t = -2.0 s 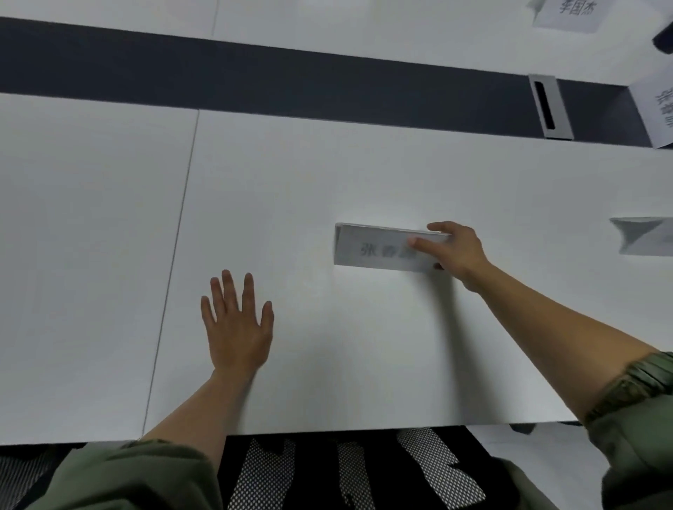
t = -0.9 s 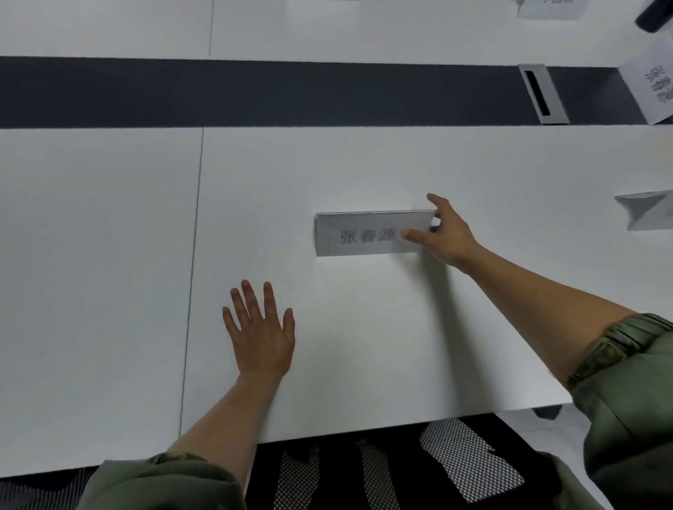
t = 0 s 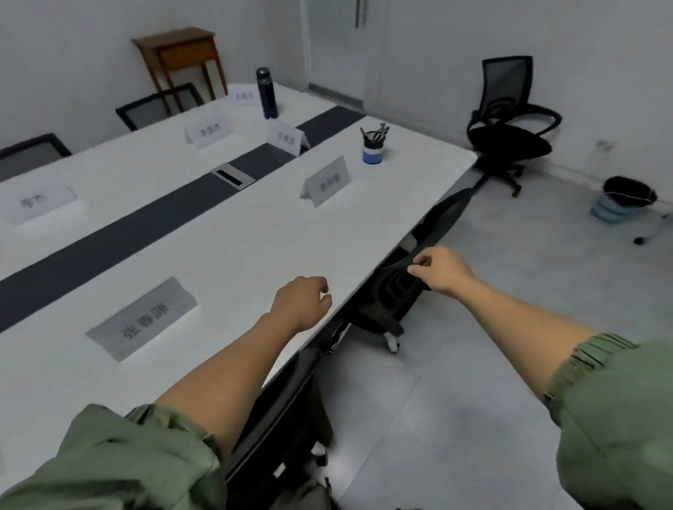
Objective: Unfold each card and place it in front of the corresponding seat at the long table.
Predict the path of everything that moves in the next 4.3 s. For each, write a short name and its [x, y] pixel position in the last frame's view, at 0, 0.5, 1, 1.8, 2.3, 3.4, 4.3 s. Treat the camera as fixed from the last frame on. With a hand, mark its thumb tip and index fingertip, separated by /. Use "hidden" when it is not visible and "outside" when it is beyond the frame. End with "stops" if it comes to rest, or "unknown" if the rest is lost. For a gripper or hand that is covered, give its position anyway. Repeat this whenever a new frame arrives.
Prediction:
left hand: [326, 291]/[325, 286] [541, 273]/[530, 274] [643, 208]/[629, 206] [628, 139]/[615, 140] [567, 95]/[557, 98] [438, 58]/[432, 63] [361, 48]/[362, 51]
right hand: [408, 267]/[414, 267] [657, 294]/[661, 292] outside outside [620, 83]/[616, 83] [456, 46]/[451, 47] [356, 36]/[350, 39]

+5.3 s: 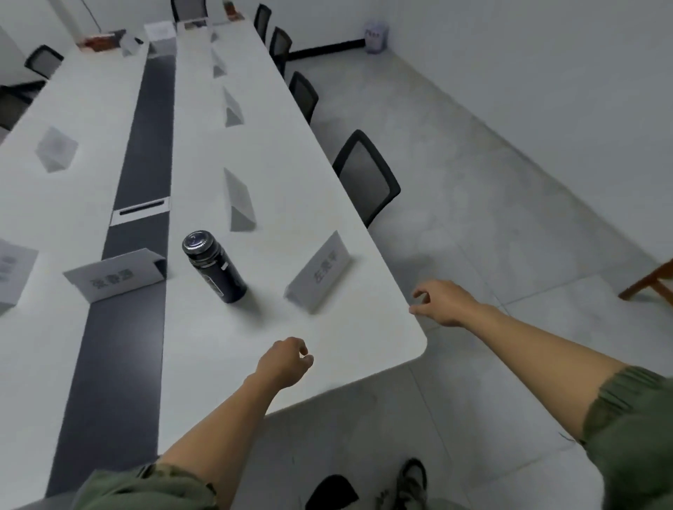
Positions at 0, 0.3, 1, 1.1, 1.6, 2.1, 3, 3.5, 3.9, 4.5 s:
white folded name card 左亮平: [319, 272] [319, 272] [316, 272] [318, 275] [315, 282] [248, 440] outside outside outside outside
left hand: [309, 355]/[304, 353] [300, 340]/[296, 346] [292, 326]/[268, 321] [293, 328]/[269, 323] [293, 348]/[286, 352] outside unknown
right hand: [408, 310]/[414, 297] [365, 257]/[373, 254] [316, 234]/[321, 240] [321, 238]/[319, 245] [302, 242]/[301, 252] [203, 383]/[212, 399] outside unknown

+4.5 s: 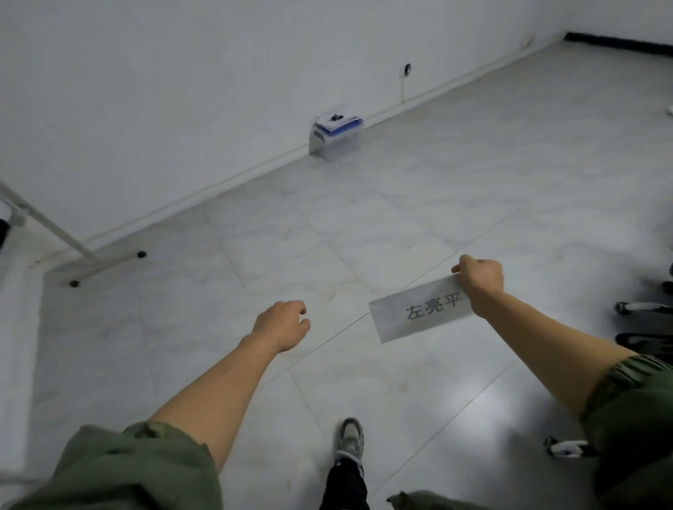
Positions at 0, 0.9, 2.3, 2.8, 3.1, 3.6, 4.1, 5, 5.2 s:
white folded name card 左亮平: [423, 308] [547, 164] outside outside outside outside outside outside outside
left hand: [307, 318]/[302, 309] [469, 135]/[465, 137] outside outside outside outside outside outside outside
right hand: [463, 265]/[450, 273] [601, 129]/[586, 133] outside outside outside outside outside outside outside

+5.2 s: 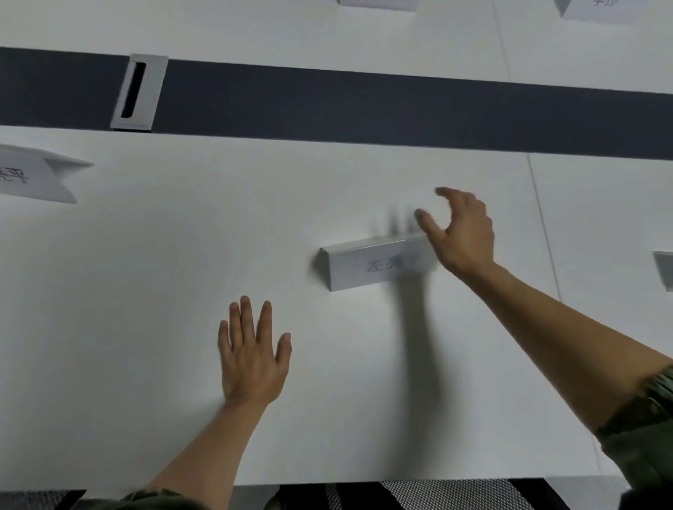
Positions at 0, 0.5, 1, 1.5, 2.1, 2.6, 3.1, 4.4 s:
white folded name card 左亮平: [381, 262] [393, 253] [395, 232] [394, 229] stops
left hand: [284, 333]/[260, 308] [284, 333]/[261, 308] [283, 334]/[260, 308] [283, 333]/[260, 308] [141, 419]/[144, 398] outside outside outside
right hand: [420, 208]/[437, 191] [374, 251]/[386, 224] [381, 230]/[384, 206] [384, 229]/[391, 196] [288, 349]/[292, 325] outside/[36, 497] outside [98, 265]/[132, 242]

